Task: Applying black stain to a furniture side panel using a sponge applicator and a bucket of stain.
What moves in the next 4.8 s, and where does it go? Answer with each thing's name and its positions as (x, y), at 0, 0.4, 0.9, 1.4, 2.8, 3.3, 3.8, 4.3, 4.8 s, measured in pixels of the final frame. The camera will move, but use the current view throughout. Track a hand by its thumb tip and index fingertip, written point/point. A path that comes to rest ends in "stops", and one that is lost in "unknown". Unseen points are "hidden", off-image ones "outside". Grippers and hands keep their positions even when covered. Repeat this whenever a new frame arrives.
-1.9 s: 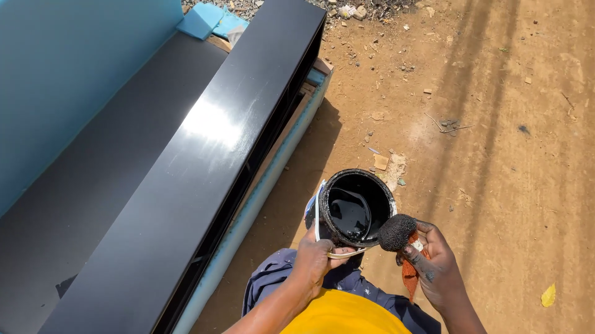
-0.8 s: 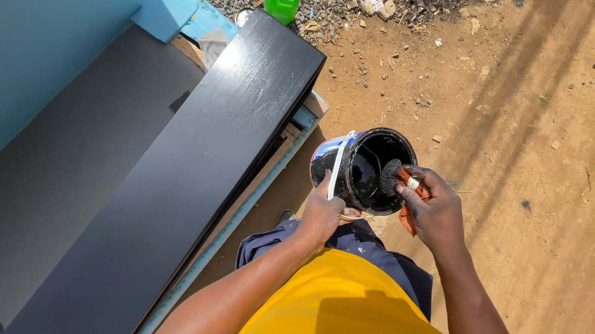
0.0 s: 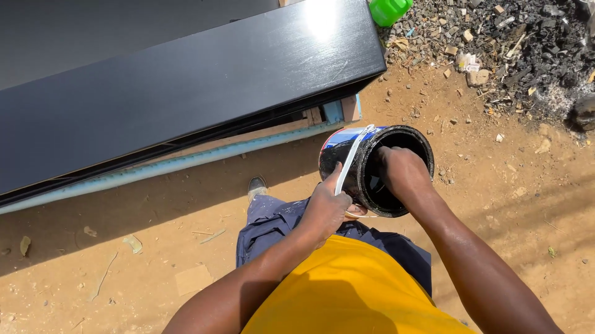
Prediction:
black sponge applicator with orange grip: hidden hidden (382, 181) (401, 197) (399, 205) (410, 189) (397, 184) (395, 182) (384, 180)
left hand: (346, 201)/(337, 164) (345, 209)/(334, 172) (343, 209)/(331, 169) (352, 210)/(341, 170) (357, 205)/(344, 168) stops
right hand: (384, 163)/(380, 156) (380, 164)/(378, 169) (389, 176)/(381, 171) (403, 185)/(388, 184) (401, 195)/(397, 196) (418, 190)/(402, 175) (399, 190)/(394, 182) (397, 192)/(398, 175) (387, 184)/(386, 168)

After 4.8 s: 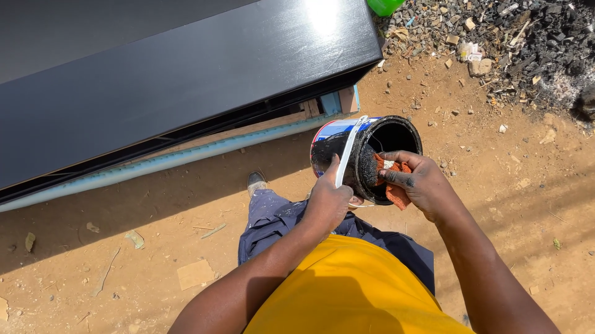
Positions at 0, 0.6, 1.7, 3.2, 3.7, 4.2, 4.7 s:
blue and white bucket of black stain: (366, 159) (367, 156) (365, 164) (377, 161) (379, 157) (383, 155) (376, 148)
black sponge applicator with orange grip: (377, 169) (376, 159) (387, 170) (400, 180) (409, 176) (390, 171) (386, 165)
left hand: (348, 196)/(336, 156) (345, 191)/(334, 155) (347, 196)/(335, 158) (354, 191)/(344, 157) (360, 192)/(349, 155) (360, 186)/(350, 150) (351, 180)/(344, 146)
right hand: (380, 173)/(379, 157) (386, 163)/(385, 154) (393, 168)/(387, 159) (405, 169)/(399, 170) (411, 166)/(419, 168) (395, 166)/(399, 168) (393, 158)/(396, 160)

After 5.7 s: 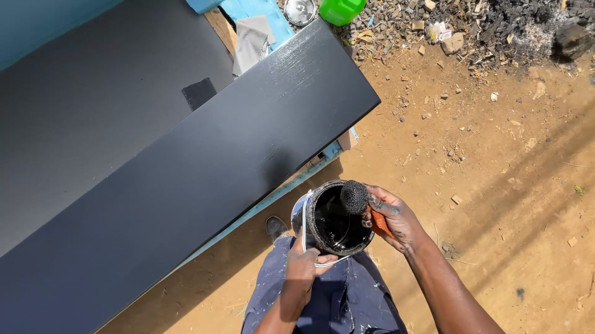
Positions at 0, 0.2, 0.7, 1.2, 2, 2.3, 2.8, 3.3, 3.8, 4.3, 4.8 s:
blue and white bucket of black stain: (335, 217) (326, 211) (322, 210) (316, 213) (324, 206) (302, 226) (308, 216) (319, 208) (295, 225) (312, 208) (337, 196)
black sponge applicator with orange grip: (359, 201) (347, 180) (322, 142) (299, 166) (369, 115) (271, 193) (337, 132) (372, 97) (245, 190) (367, 91) (394, 102)
left hand: (316, 253)/(302, 226) (313, 248)/(296, 221) (309, 250)/(298, 225) (309, 248)/(294, 228) (312, 240)/(306, 224) (295, 263)/(288, 240) (296, 252)/(288, 232) (307, 243)/(306, 225) (282, 260)/(278, 240) (298, 242)/(289, 227) (327, 229)/(313, 212)
right hand: (367, 202)/(361, 190) (352, 184)/(350, 169) (321, 145)/(325, 145) (299, 172)/(304, 177) (369, 114)/(373, 118) (271, 198)/(278, 204) (339, 139)/(340, 135) (374, 97)/(374, 95) (255, 199)/(240, 192) (379, 100)/(370, 85) (407, 100)/(394, 103)

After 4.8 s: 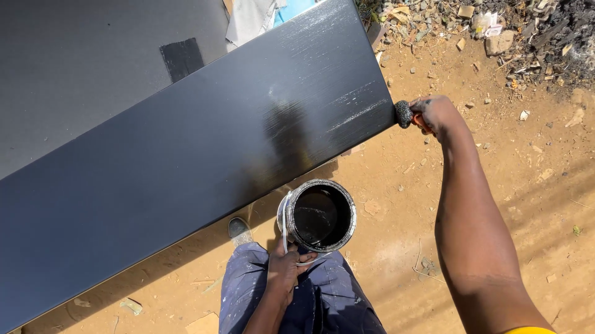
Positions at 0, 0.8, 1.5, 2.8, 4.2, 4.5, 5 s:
blue and white bucket of black stain: (318, 215) (287, 249) (273, 282) (281, 272) (245, 228) (134, 137) (103, 116)
black sponge applicator with orange grip: (407, 115) (303, 233) (295, 242) (304, 275) (324, 123) (299, 120) (304, 121)
left hand: (298, 253)/(288, 227) (268, 286)/(260, 254) (253, 322)/(247, 280) (261, 307)/(257, 264) (194, 310)/(194, 244) (110, 243)/(107, 184) (99, 220)/(88, 163)
right hand: (423, 115)/(407, 116) (300, 245)/(304, 229) (300, 250)/(298, 247) (306, 262)/(308, 267) (327, 126)/(332, 113) (296, 130)/(302, 126) (304, 121)/(309, 125)

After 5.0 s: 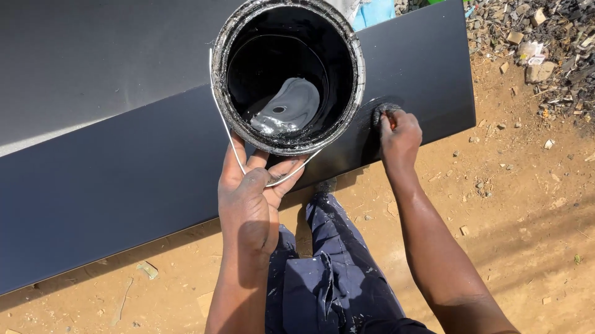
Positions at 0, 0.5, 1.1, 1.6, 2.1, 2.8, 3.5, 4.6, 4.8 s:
blue and white bucket of black stain: (287, 76) (308, 23) (286, 11) (282, 11) (292, 4) outside outside (354, 31) (357, 58)
black sponge applicator with orange grip: (385, 116) (456, 103) (351, 143) (375, 129) (401, 114) (460, 90) (308, 131) (394, 72) (348, 79)
left hand: (268, 169)/(247, 117) (289, 132)/(265, 60) (254, 116)/(239, 45) (253, 110)/(239, 46) (262, 107)/(246, 40) (264, 88)/(248, 21) (268, 73)/(245, 3) (303, 125)/(296, 55) (315, 148)/(297, 68)
right hand: (386, 117)/(388, 121) (462, 103)/(464, 101) (348, 145)/(351, 149) (375, 133)/(377, 131) (399, 114)/(399, 116) (464, 87)/(464, 89) (305, 143)/(310, 145) (393, 96)/(399, 63) (360, 87)/(353, 69)

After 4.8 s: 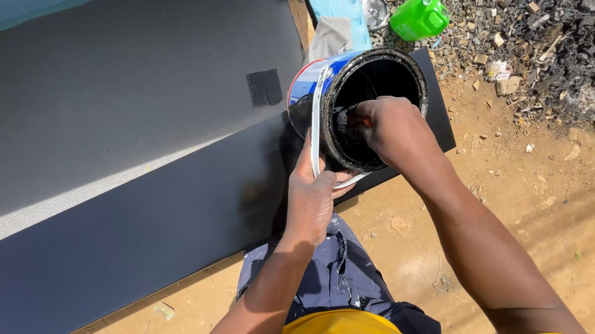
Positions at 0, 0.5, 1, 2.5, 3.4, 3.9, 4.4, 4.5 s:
blue and white bucket of black stain: (360, 111) (358, 130) (355, 133) (293, 59) (292, 52) (278, 36) (261, 58) (259, 60)
black sponge applicator with orange grip: (351, 121) (350, 138) (373, 167) (380, 117) (302, 170) (461, 90) (259, 184) (292, 167)
left hand: (336, 181)/(313, 120) (333, 202)/(312, 142) (341, 201)/(316, 147) (278, 143)/(246, 92) (274, 134)/(244, 82) (273, 121)/(242, 66) (248, 133)/(217, 85) (245, 136)/(217, 86)
right hand: (361, 126)/(354, 112) (361, 136)/(354, 128) (382, 158)/(371, 149) (376, 120)/(388, 104) (297, 176)/(302, 175) (463, 89)/(464, 84) (256, 193)/(260, 191) (293, 177)/(293, 171)

